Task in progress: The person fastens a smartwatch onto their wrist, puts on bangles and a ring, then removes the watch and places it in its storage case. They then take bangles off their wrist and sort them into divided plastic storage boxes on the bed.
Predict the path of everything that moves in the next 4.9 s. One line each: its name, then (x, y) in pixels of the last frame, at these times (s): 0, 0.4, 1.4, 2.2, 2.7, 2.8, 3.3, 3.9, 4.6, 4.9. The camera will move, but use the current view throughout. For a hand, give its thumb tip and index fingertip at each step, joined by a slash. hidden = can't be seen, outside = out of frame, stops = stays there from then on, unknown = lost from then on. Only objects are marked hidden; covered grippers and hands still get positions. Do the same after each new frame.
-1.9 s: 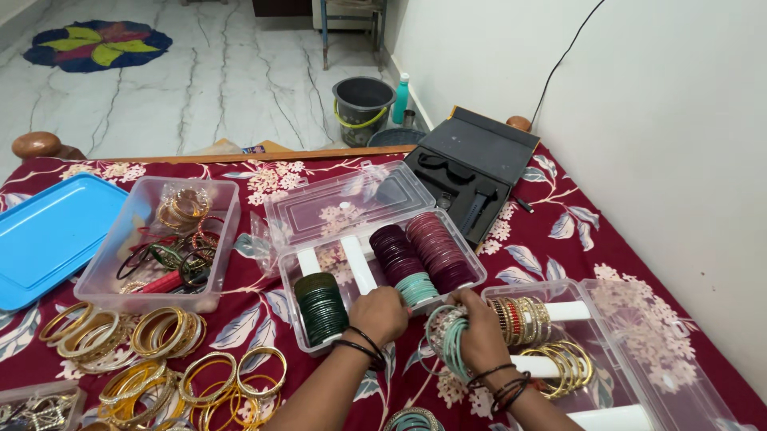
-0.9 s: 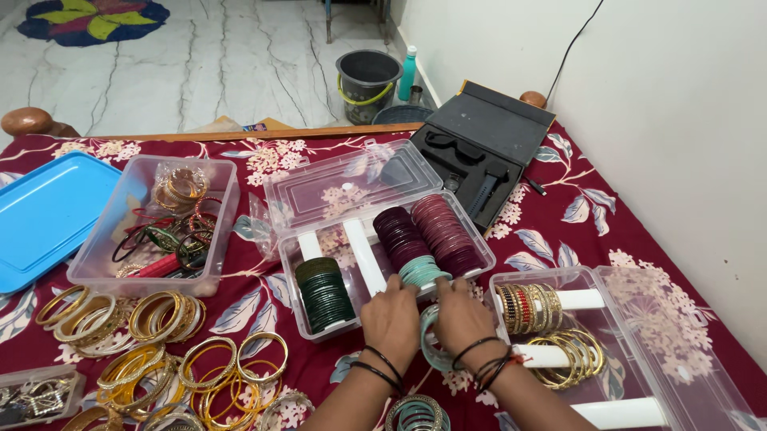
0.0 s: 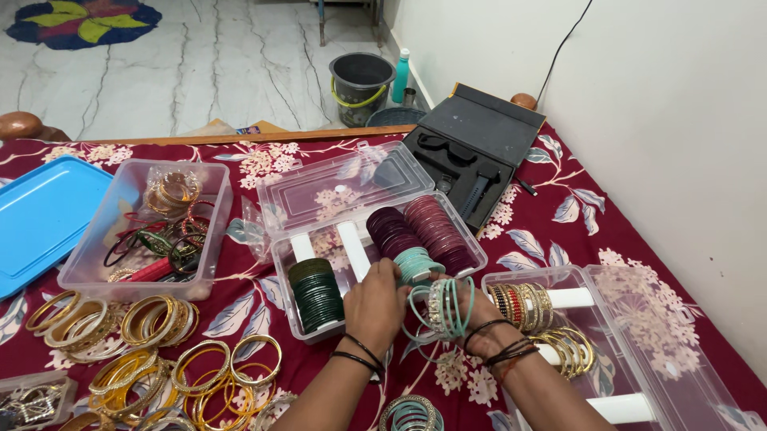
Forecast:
stack of mint green and silver bangles: (442, 309) (464, 315) (459, 331) (406, 379) (401, 417) (402, 424) (413, 419) (400, 407) (381, 376) (355, 379)
thin mint green bangles: hidden hidden (426, 287) (333, 346) (358, 386) (363, 391) hidden hidden hidden hidden
left hand: (407, 286)/(393, 274) (409, 283)/(395, 277) (409, 296)/(415, 291) (339, 352)/(349, 348) (371, 412)/(387, 404) (375, 419)/(390, 405) outside/(407, 425) outside/(412, 430) (397, 409)/(403, 397) (323, 346)/(373, 354)
right hand: (443, 276)/(425, 277) (451, 286)/(431, 278) (440, 308)/(428, 294) (412, 400)/(380, 326) (390, 403)/(389, 339) (386, 406)/(387, 349) (392, 401)/(393, 355) (381, 392)/(377, 348) (387, 360)/(375, 320) (404, 348)/(393, 316)

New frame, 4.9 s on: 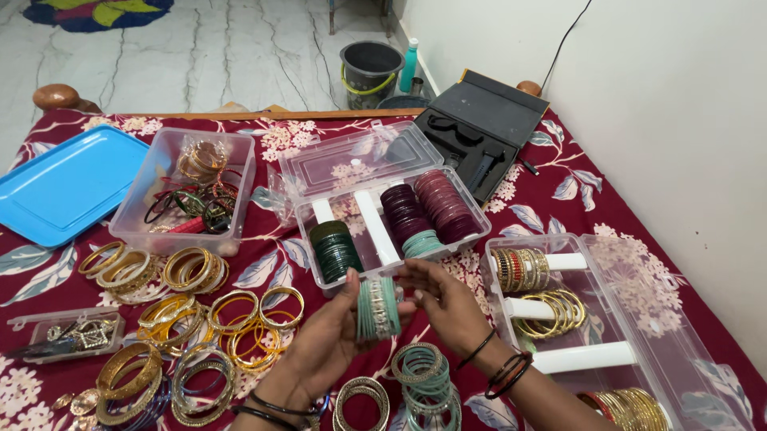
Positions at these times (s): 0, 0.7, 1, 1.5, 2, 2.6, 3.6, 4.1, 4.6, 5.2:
stack of mint green and silver bangles: (378, 308) (331, 333) (335, 336) (333, 337) (325, 326) (362, 346) (347, 316) (357, 322) (375, 310) (377, 319)
stone-studded metal bangle: (361, 405) (359, 387) (370, 344) (349, 338) (340, 327) hidden hidden hidden (394, 317) (397, 326)
stone-studded metal bangle: (360, 413) (360, 413) (360, 413) (360, 413) (353, 387) (351, 321) hidden hidden (358, 310) (356, 319)
left hand: (352, 277)/(392, 291) (323, 298)/(346, 315) (328, 301)/(352, 314) (321, 297)/(352, 318) (337, 311)/(348, 324) (368, 373)/(357, 345) (339, 315)/(324, 300) (365, 330)/(356, 304) (375, 323)/(375, 312) (368, 301)/(383, 322)
right hand: (416, 293)/(407, 266) (365, 370)/(368, 350) (388, 322)/(387, 314) (372, 360)/(379, 339) (364, 381)/(366, 367) (369, 324)/(365, 311) (380, 300)/(374, 282) (390, 296)/(373, 293) (410, 281)/(384, 276) (419, 278)/(383, 279)

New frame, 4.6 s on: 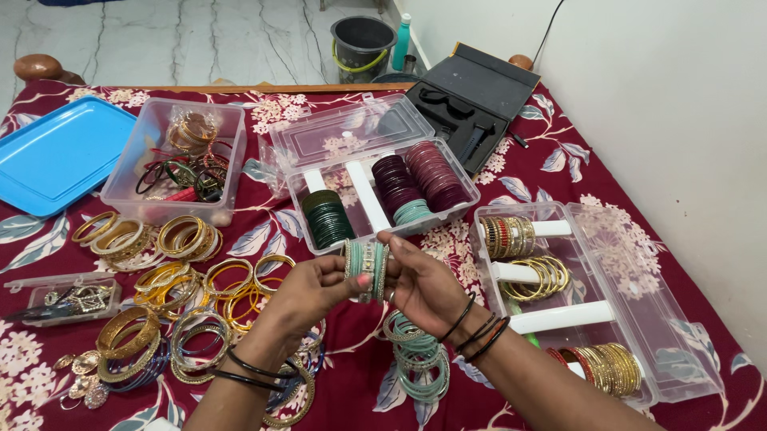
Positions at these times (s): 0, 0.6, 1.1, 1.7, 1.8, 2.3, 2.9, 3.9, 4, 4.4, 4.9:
stack of mint green and silver bangles: (366, 269) (368, 276) (377, 279) (377, 280) (381, 277) (389, 272) (354, 274) (383, 271) (384, 274) (376, 251) (351, 244)
stone-studded metal bangle: (383, 271) (386, 277) (396, 282) (397, 282) (401, 279) hidden hidden hidden hidden hidden hidden
stone-studded metal bangle: (349, 266) (347, 273) (357, 277) (356, 279) (359, 276) (371, 274) (335, 283) (372, 279) (371, 282) (362, 263) (342, 263)
left hand: (366, 280)/(366, 272) (358, 258)/(374, 280) (338, 241)/(381, 265) (340, 242)/(381, 273) (335, 238)/(381, 272) (325, 238)/(344, 239) (298, 235)/(344, 241) (359, 225)/(381, 222) (367, 238)/(373, 223) (365, 267)/(386, 258) (351, 262)/(360, 229)
right hand: (399, 241)/(375, 237) (408, 237)/(373, 239) (414, 227)/(365, 235) (412, 229)/(364, 234) (416, 228)/(370, 232) (379, 274)/(380, 227) (356, 306)/(366, 232) (422, 243)/(361, 255) (423, 247)/(361, 256) (426, 221)/(370, 228) (399, 222)/(361, 211)

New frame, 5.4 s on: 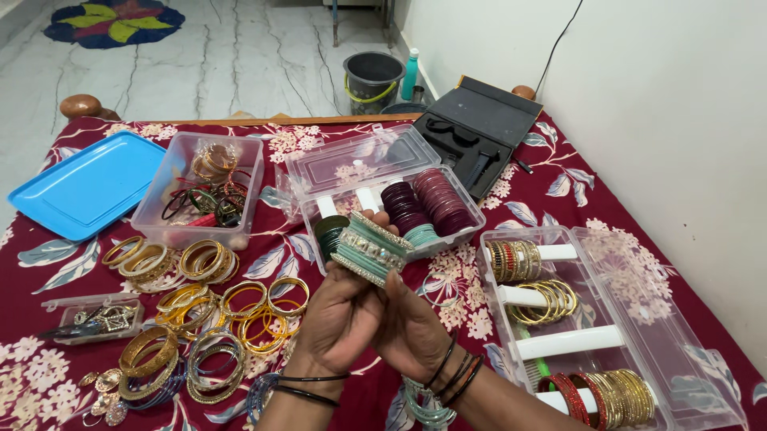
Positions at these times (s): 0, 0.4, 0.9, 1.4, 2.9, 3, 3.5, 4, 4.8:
stack of mint green and silver bangles: (369, 250) (368, 264) (366, 267) (356, 259) (366, 261) (362, 261) (378, 256) (361, 257) (356, 257)
stone-studded metal bangle: (358, 269) (345, 290) (338, 301) (321, 318) hidden hidden hidden hidden hidden
left hand: (369, 264)/(369, 219) (363, 265)/(380, 237) (376, 273)/(392, 252) (370, 273)/(382, 253) (372, 272)/(386, 248) (374, 275)/(388, 251) (375, 260)/(391, 239) (375, 267)/(383, 253) (368, 271)/(368, 258)
right hand: (396, 272)/(352, 260) (372, 294)/(343, 289) (362, 304)/(332, 318) (345, 320)/(318, 331) (375, 280)/(352, 278) (369, 281)/(347, 280) (388, 277)/(353, 272) (372, 293)/(338, 293) (356, 324)/(332, 330)

